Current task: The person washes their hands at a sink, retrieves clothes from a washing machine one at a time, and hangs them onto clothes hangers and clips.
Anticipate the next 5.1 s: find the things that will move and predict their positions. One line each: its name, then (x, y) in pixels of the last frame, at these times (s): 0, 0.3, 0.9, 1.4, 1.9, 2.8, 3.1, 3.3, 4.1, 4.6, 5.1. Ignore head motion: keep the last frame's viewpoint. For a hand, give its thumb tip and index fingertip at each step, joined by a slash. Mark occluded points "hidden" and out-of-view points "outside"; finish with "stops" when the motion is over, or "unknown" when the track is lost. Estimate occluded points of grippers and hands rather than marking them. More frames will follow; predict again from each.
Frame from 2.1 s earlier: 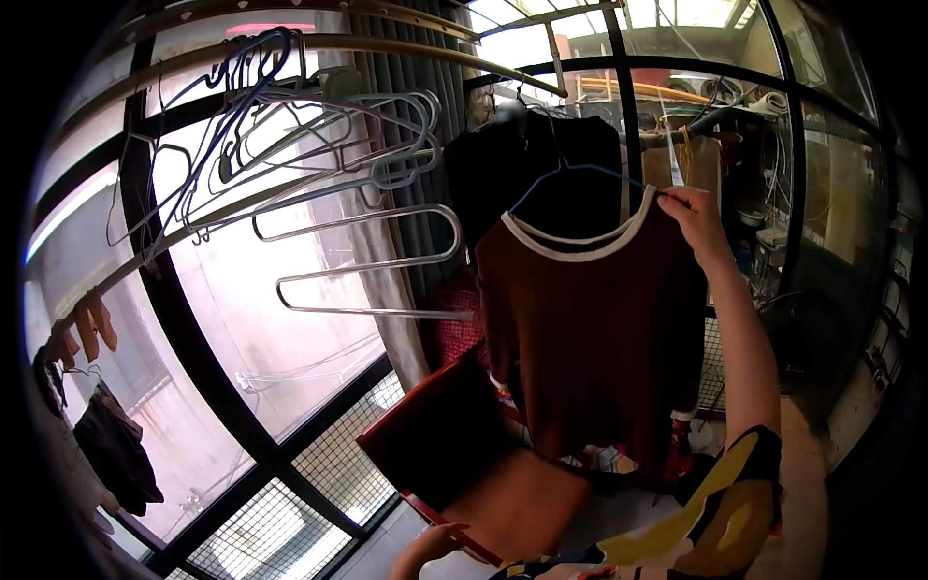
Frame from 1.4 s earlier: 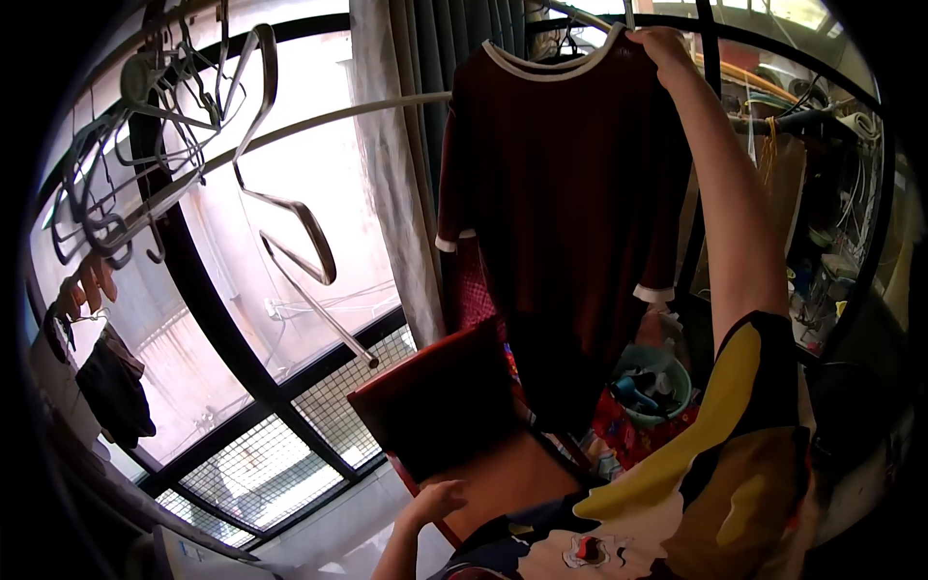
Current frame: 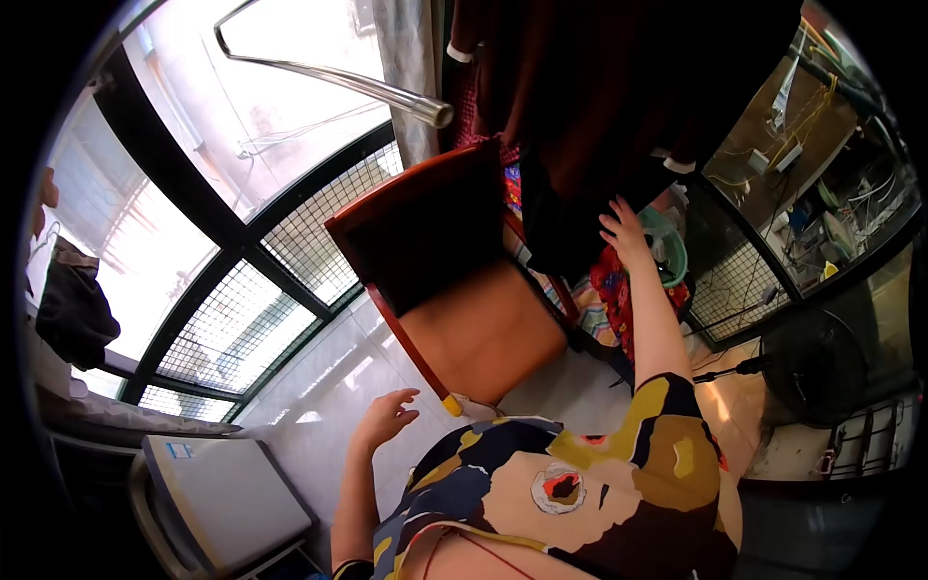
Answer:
maroon sweater with white trim: (594, 94) (599, 80) (639, 94) (648, 99) (601, 104) (597, 78) (599, 82) (597, 65) hidden hidden hidden
left hand: (415, 416)/(417, 394) (400, 396)/(402, 374) (523, 155)/(518, 153) (516, 133)/(502, 128) (441, 148)/(465, 147) (500, 185)/(496, 179) (476, 215)/(469, 203) (413, 277)/(410, 264) (289, 543)/(287, 538) (205, 557)/(203, 556) (179, 538)/(179, 537)
right hand: (604, 215)/(611, 200) (613, 208)/(606, 198) (684, 248)/(676, 242) (696, 249)/(692, 240) (691, 222)/(676, 211) (604, 206)/(601, 197) (588, 210)/(590, 204) (604, 202)/(594, 197) (294, 396)/(292, 392) (222, 414)/(222, 414) (205, 425)/(208, 425)

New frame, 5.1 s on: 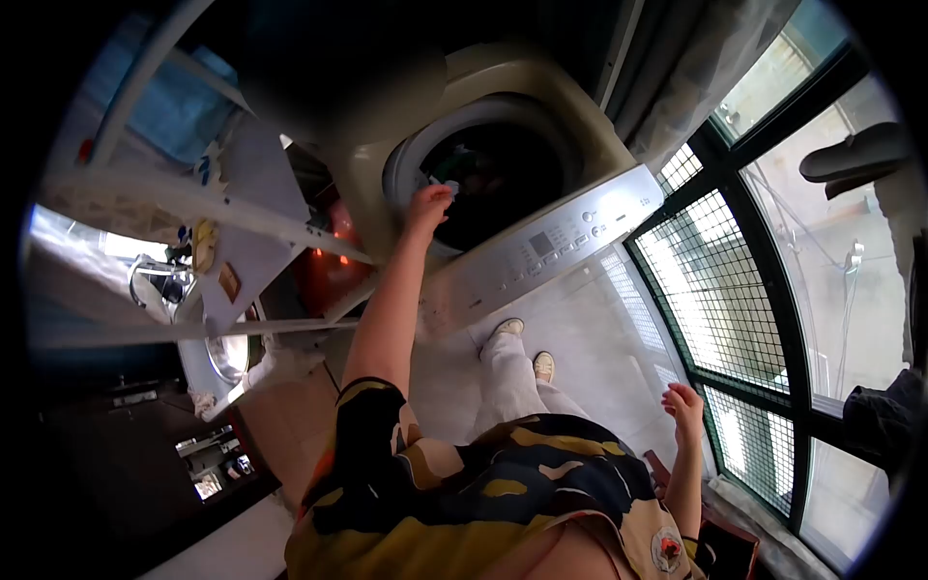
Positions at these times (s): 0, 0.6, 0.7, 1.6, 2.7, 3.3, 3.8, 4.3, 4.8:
brown underwear: hidden hidden hidden (583, 182) (711, 492) (715, 480) (739, 481) (746, 528) (719, 523)
left hand: (450, 197)/(451, 191) (502, 198)/(493, 187) (500, 197)/(495, 189) outside (753, 315)/(770, 285) (683, 428)/(688, 448) (732, 374)/(780, 281) (795, 520)/(865, 443) (785, 451)/(838, 392)
right hand: (671, 391)/(669, 387) (625, 436)/(624, 432) (620, 437)/(619, 433) (654, 444)/(657, 433) (795, 532)/(803, 519) (775, 533)/(789, 532) (762, 559)/(768, 553) (704, 539)/(731, 528) (705, 559)/(711, 552)

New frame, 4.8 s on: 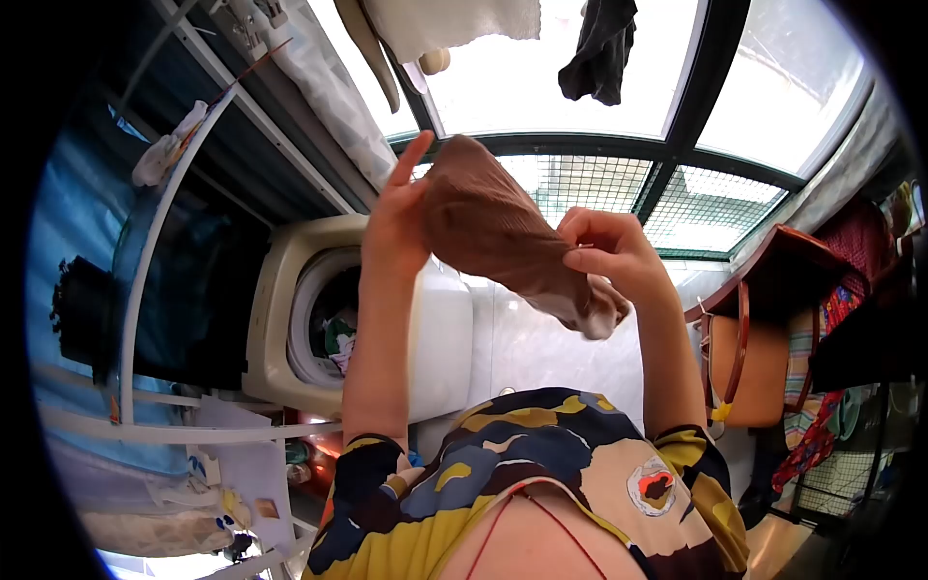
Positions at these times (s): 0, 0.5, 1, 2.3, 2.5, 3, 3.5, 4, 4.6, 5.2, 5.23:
brown underwear: (508, 239) (514, 256) (554, 311) (565, 349) (588, 308) (524, 211) (456, 196) (397, 188) (394, 150) (279, 185) (274, 184)
green hanger with metal clips: (261, 22) (261, 22) (261, 22) (261, 22) (261, 22) (261, 22) (261, 22) (261, 22) (261, 22) outside outside
left hand: (426, 184)/(431, 136) (476, 224)/(475, 157) (461, 260)/(481, 217) (528, 311)/(523, 240) (452, 272)/(437, 226) (462, 155)/(474, 102) (411, 119)/(456, 89) (272, 118)/(285, 91) (383, 117)/(384, 81) (261, 99)/(264, 93) (251, 100)/(256, 93)
right hand: (567, 257)/(569, 251) (576, 239)/(575, 238) (601, 219)/(590, 217) (606, 297)/(604, 280) (750, 229)/(759, 210) (656, 257)/(642, 244) (502, 191)/(471, 169) (522, 202)/(513, 199) (395, 78)/(392, 71) (247, 20)/(248, 14) (242, 21)/(244, 16)

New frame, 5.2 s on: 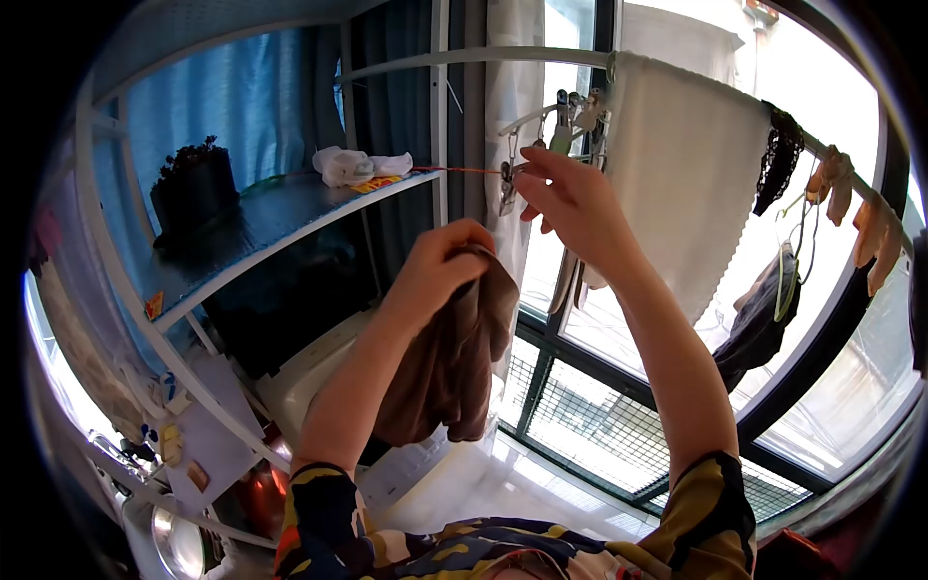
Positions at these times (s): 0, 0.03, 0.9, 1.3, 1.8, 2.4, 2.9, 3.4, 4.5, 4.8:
brown underwear: (452, 348) (450, 343) (475, 324) (468, 326) (510, 357) (524, 334) (530, 365) (507, 401) (551, 363) (545, 370)
green hanger with metal clips: (561, 123) (560, 122) (575, 134) (577, 140) (615, 149) (620, 148) (624, 151) (618, 143) stops
left hand: (486, 263)/(490, 257) (477, 253)/(484, 249) (494, 236)/(500, 227) (497, 228)/(499, 219) (427, 271)/(433, 255) (410, 244)/(407, 234) (407, 297)/(404, 272) (332, 400)/(339, 370) (486, 261)/(487, 251) (497, 259)/(507, 247)
right hand: (525, 182)/(523, 165) (520, 178)/(518, 163) (532, 186)/(533, 186) (523, 197)/(520, 198) (616, 205)/(593, 245) (646, 223)/(634, 250) (642, 218)/(624, 239) (643, 228)/(635, 247) (648, 212)/(628, 218) (626, 222)/(614, 218)

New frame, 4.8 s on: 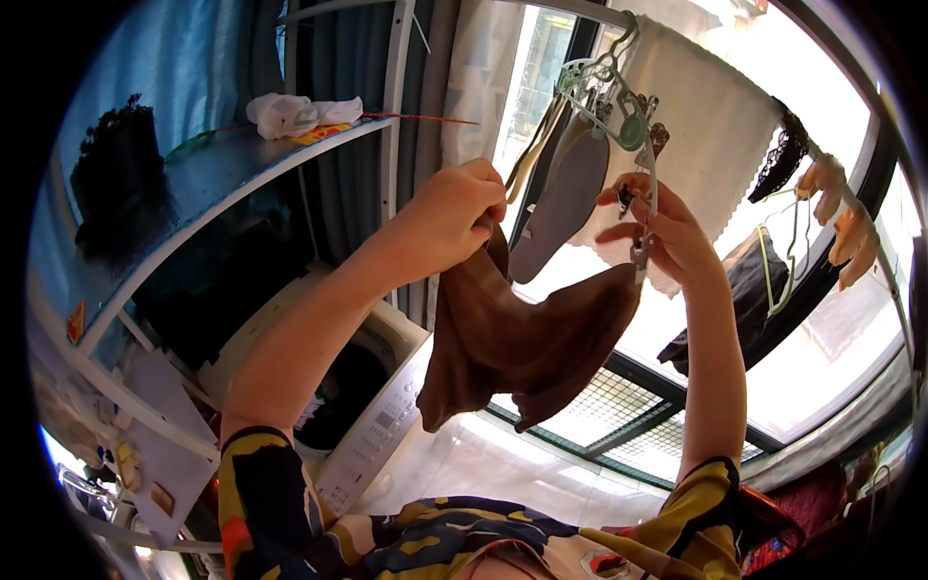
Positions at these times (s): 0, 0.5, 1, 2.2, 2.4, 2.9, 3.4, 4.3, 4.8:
brown underwear: (515, 341) (505, 300) (511, 309) (548, 318) stops
green hanger with metal clips: (612, 101) (608, 102) (617, 105) (591, 104) hidden hidden hidden hidden hidden
black leggings: hidden hidden hidden hidden hidden hidden (352, 400) (319, 399) (457, 408)
left hand: (481, 226)/(496, 213) (530, 179)/(564, 169) (519, 183)/(543, 174) (546, 241)/(535, 191) (401, 253)/(401, 232) (322, 410)/(319, 406) (367, 425)/(364, 417) (183, 365)/(192, 387) (368, 426)/(380, 432)
right hand: (636, 196)/(617, 188) (595, 175)/(581, 163) (594, 170)/(582, 167) (635, 195)/(633, 173) (637, 287)/(644, 262) (553, 368)/(553, 366) (510, 403)/(502, 397) (342, 398)/(344, 363) (514, 413)/(517, 431)

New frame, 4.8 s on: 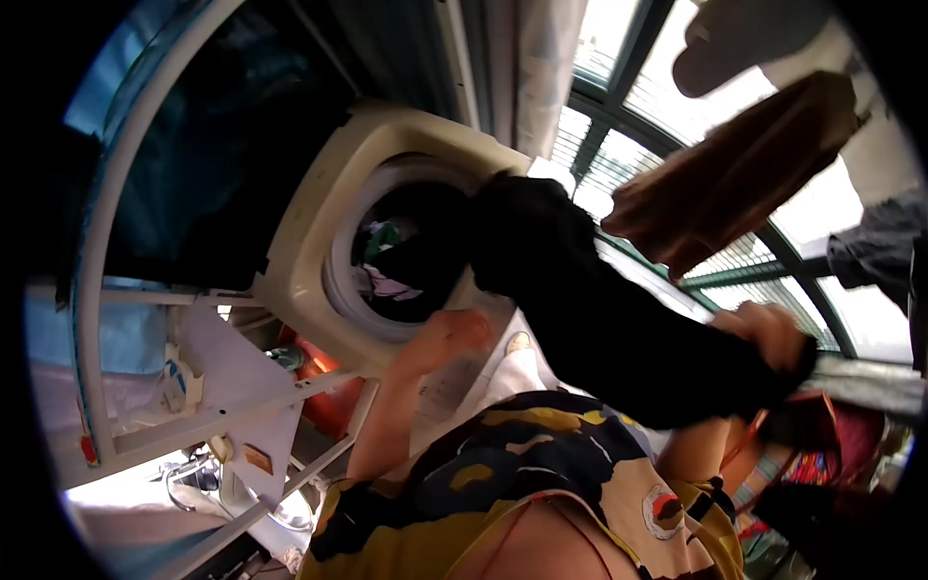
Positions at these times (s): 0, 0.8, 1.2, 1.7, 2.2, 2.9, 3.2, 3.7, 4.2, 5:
black leggings: (624, 326) (761, 482) (805, 523) (793, 463) (762, 503) (760, 508) (751, 500) (767, 493) (752, 491) (754, 485)
left hand: (476, 329)/(490, 326) (787, 454)/(810, 417) (838, 496)/(848, 502) (878, 453)/(886, 462) (793, 423)/(801, 408) (796, 516)/(789, 516) (784, 521)/(789, 515) (803, 469)/(809, 469) (739, 498)/(750, 495) (737, 491)/(737, 492)
right hand: (715, 359)/(704, 371) (707, 543)/(713, 533) (721, 518)/(734, 506) (735, 456)/(746, 433) (783, 528)/(784, 514) (761, 523)/(788, 528) (758, 513)/(781, 520) (782, 529)/(787, 517) (778, 502)/(779, 498) (751, 495)/(764, 482)

